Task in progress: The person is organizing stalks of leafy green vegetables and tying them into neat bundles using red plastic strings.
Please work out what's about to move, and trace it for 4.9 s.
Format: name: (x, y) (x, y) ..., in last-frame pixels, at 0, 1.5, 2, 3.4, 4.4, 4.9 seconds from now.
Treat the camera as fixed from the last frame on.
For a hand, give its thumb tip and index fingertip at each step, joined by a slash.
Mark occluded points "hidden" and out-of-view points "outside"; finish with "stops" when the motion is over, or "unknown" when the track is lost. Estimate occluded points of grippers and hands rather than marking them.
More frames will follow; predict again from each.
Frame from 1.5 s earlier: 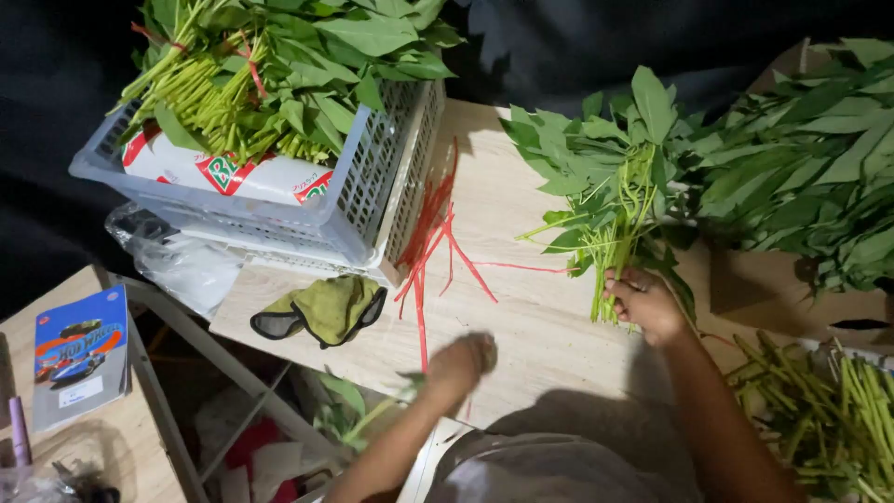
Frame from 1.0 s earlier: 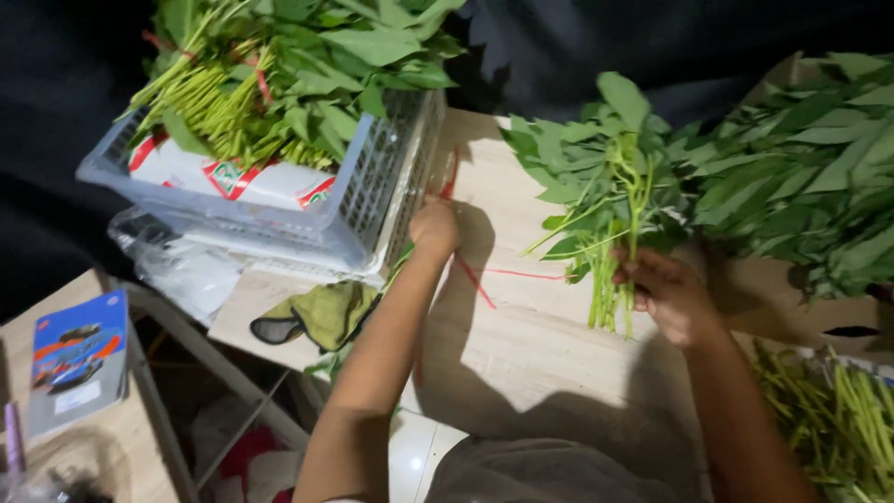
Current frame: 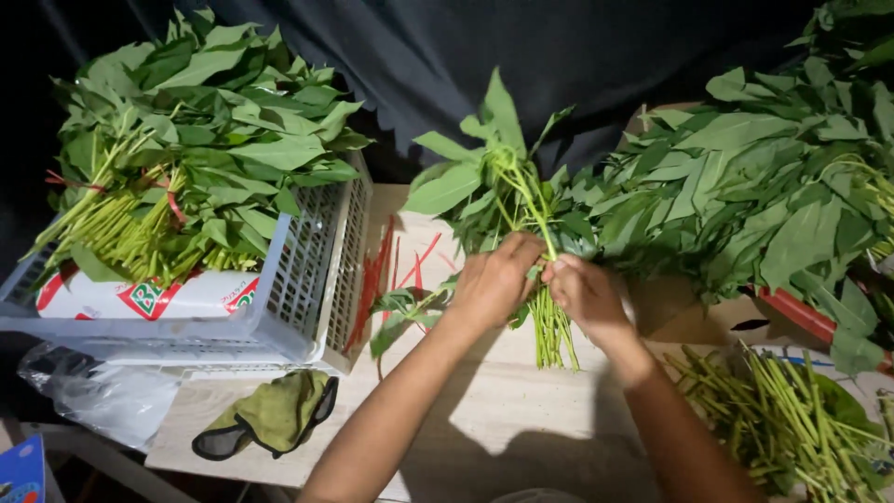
bunch of leafy green stalks: (412, 307) (419, 275) (486, 279) (480, 217) (497, 226) (483, 205)
leafy stalk with thick stem: (528, 196) (528, 223) (565, 228) (622, 302) hidden hidden
left hand: (536, 274)/(544, 257) (511, 225)/(510, 222) (503, 185)/(499, 188) (499, 54)/(473, 63) (506, 68)/(519, 71) (496, 46)/(515, 61)
right hand: (559, 266)/(549, 292) (542, 250)/(539, 251) (563, 241)/(562, 239) (636, 323)/(629, 310) (630, 330)/(630, 328) (480, 254)/(466, 241)

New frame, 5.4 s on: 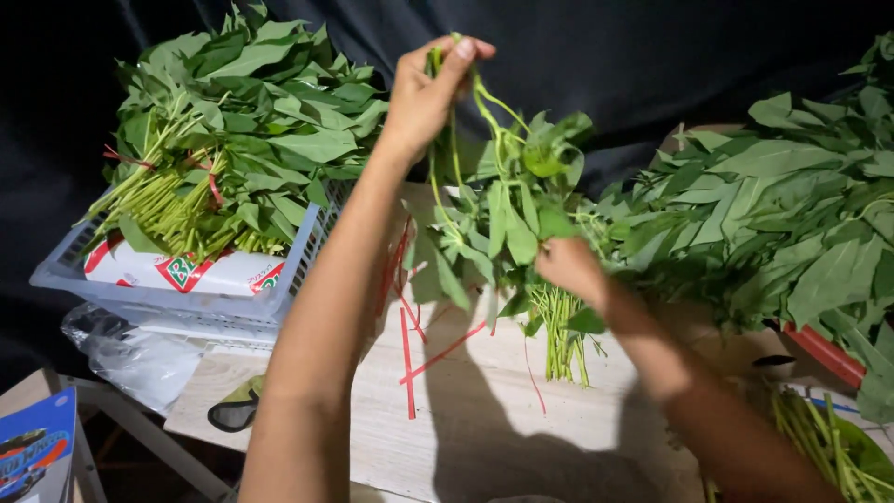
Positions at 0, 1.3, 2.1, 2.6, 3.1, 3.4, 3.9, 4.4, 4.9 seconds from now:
bunch of leafy green stalks: (496, 196) (542, 258) (535, 245) (506, 242) (521, 242) (515, 249) (508, 254) (501, 250) (518, 252)
leafy stalk with long stem: (556, 217) (589, 211) (610, 215) (615, 230) (618, 222) (613, 222) (595, 194) (614, 201) (620, 167)
left hand: (469, 44)/(491, 58) (620, 133)/(636, 127) (635, 147)/(635, 143) (612, 151)/(605, 156) (594, 127)/(586, 139) (605, 135)/(582, 152) (598, 163)/(588, 159) (590, 181)/(583, 186) (611, 189)/(605, 186)
right hand: (542, 247)/(534, 228) (612, 154)/(642, 134) (631, 168)/(616, 166) (613, 164)/(603, 165) (626, 156)/(620, 155) (621, 136)/(620, 144) (606, 157)/(605, 150) (607, 189)/(600, 183) (633, 146)/(637, 138)

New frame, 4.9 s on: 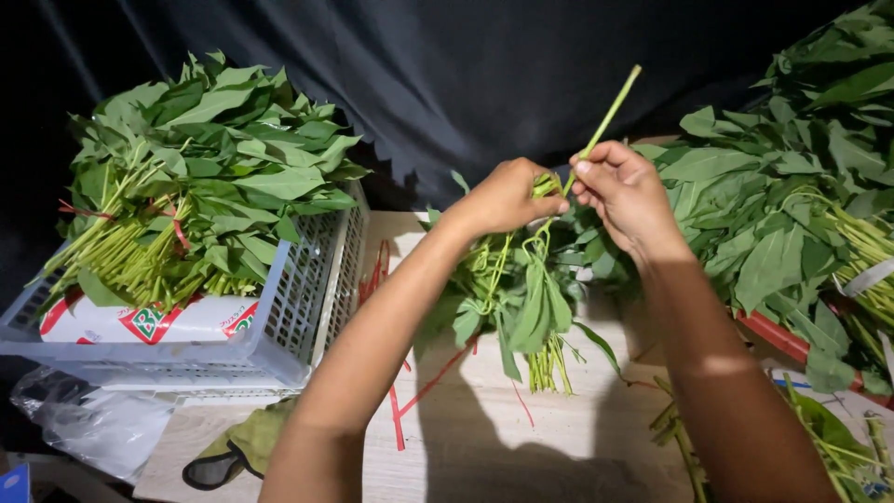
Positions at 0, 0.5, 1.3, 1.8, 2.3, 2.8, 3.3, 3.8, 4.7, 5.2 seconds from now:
bunch of leafy green stalks: (486, 272) (510, 261) (474, 167) (459, 251) (461, 225) (521, 211) (461, 192) (469, 192) (506, 212) (570, 166)
leafy stalk with long stem: (570, 184) (621, 165) hidden hidden hidden hidden hidden hidden hidden hidden
left hand: (564, 206)/(559, 204) (533, 150)/(542, 140) (348, 52)/(351, 63) (372, 85)/(399, 114) (563, 273)/(547, 267) (513, 316)/(503, 315) (500, 233)/(484, 207) (520, 224)/(478, 211) (462, 283)/(465, 276) (471, 265)/(453, 252)
right hand: (579, 165)/(582, 158) (606, 193)/(604, 190) (758, 441)/(766, 448) (682, 347)/(680, 326) (515, 230)/(463, 253) (515, 258)/(520, 260) (489, 267)/(491, 263) (496, 271)/(508, 260) (536, 232)/(538, 251) (626, 191)/(622, 215)

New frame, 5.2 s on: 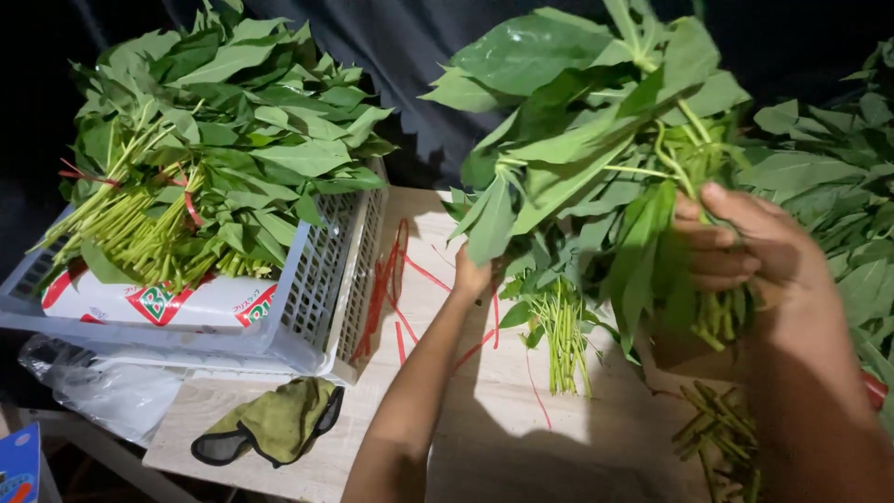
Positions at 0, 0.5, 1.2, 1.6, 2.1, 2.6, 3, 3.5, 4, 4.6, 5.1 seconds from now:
bunch of leafy green stalks: (643, 161) (694, 149) (537, 208) (494, 235) (490, 251) (502, 294) (503, 312) (545, 310) (541, 306) (536, 322) (569, 352)
left hand: (499, 252)/(481, 236) (401, 298)/(407, 305) (514, 311)/(512, 263) (530, 295)/(552, 264) (552, 317)/(580, 276) (534, 290)/(533, 286) (508, 281)/(507, 288) (555, 269)/(555, 265) (566, 267)/(559, 277) (558, 298)/(545, 257) (574, 260)/(545, 255)
right hand: (707, 195)/(699, 223) (753, 157)/(730, 180) (545, 273)/(543, 256) (547, 290)/(555, 262) (536, 307)/(536, 273) (559, 325)/(548, 299) (611, 249)/(605, 194) (548, 271)/(546, 230) (556, 259)/(546, 261) (564, 265)/(547, 256) (554, 281)/(544, 266)

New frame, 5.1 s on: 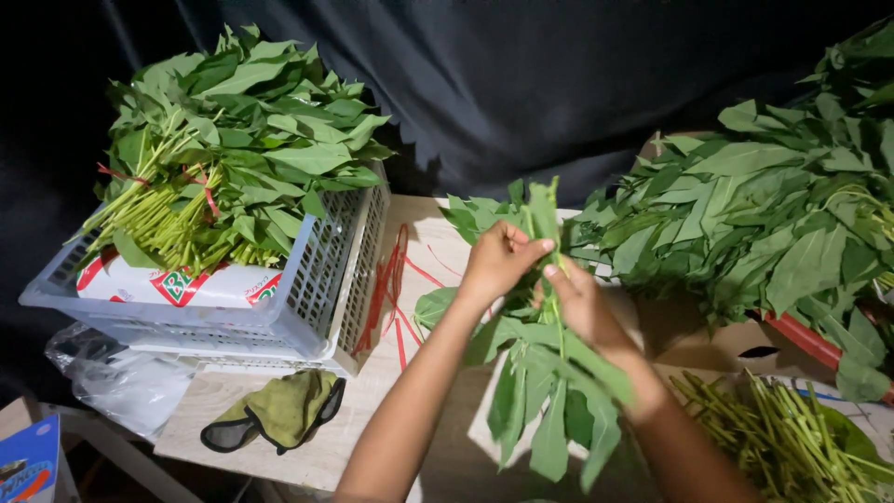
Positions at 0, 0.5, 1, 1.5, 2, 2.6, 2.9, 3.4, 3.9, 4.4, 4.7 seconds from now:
bunch of leafy green stalks: (552, 335) (551, 338) (555, 337) (549, 327) (554, 343) (547, 337) (551, 347) (597, 359) (619, 378) (604, 378) (577, 365)
thin red plastic string: (529, 377) (529, 377) (529, 377) (529, 377) (529, 377) (529, 377) (529, 377) (529, 377) (534, 384) (503, 342) (507, 344)
left hand: (553, 248)/(528, 247) (524, 232)/(519, 241) (500, 226)/(491, 232) (556, 273)/(551, 278) (554, 270)/(565, 247) (537, 229)/(543, 236) (550, 249)/(561, 259) (577, 298)/(573, 254) (529, 351)/(521, 347) (504, 311)/(507, 311) (524, 304)/(528, 304)
right hand: (536, 268)/(528, 257) (551, 269)/(533, 268) (557, 266)/(553, 249) (546, 254)/(543, 245) (539, 277)/(527, 285) (518, 299)/(533, 247) (520, 294)/(530, 265) (581, 315)/(575, 322) (619, 318)/(603, 330) (588, 317)/(581, 343) (555, 315)/(554, 344)

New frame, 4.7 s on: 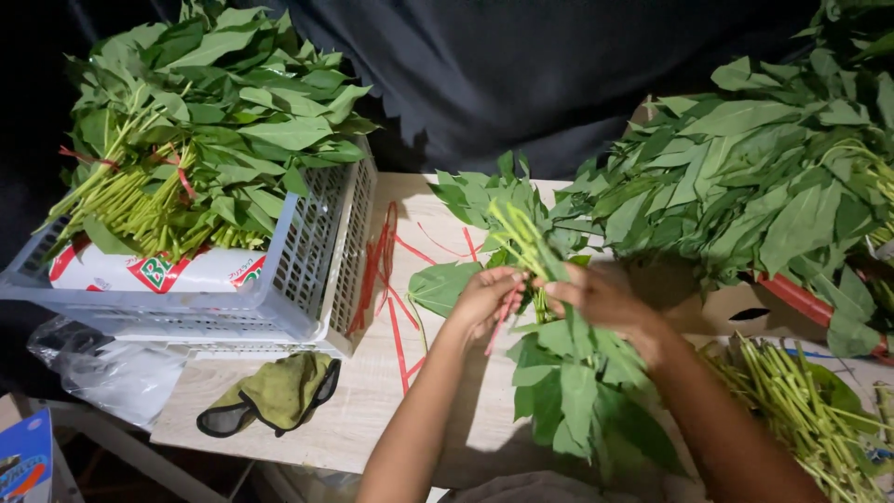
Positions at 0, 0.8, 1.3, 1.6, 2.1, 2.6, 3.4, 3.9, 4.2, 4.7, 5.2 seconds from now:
bunch of leafy green stalks: (573, 335) (564, 324) (570, 322) (573, 326) (566, 344) (570, 341) (561, 343) (559, 354) (550, 360) (542, 366) (526, 369)
thin red plastic string: (503, 316) (534, 276) (533, 274) (523, 273) (526, 271) (540, 288) (535, 270) (521, 281) (518, 290) (513, 304) (493, 304)
left hand: (518, 278)/(522, 277) (529, 272)/(527, 269) (522, 275)/(530, 278) (509, 291)/(511, 292) (518, 250)/(514, 251) (527, 284)/(538, 283) (526, 310)/(519, 311) (518, 299)/(513, 298) (521, 302)/(516, 299) (516, 309)/(512, 311) (492, 307)/(492, 308)
right hand: (550, 286)/(549, 316) (524, 296)/(537, 266) (537, 269)/(552, 246) (533, 276)/(549, 255) (513, 312)/(521, 326) (541, 323)/(521, 315) (525, 298)/(535, 276) (525, 317)/(529, 300) (517, 311)/(524, 297) (509, 324)/(523, 314) (499, 318)/(515, 287)

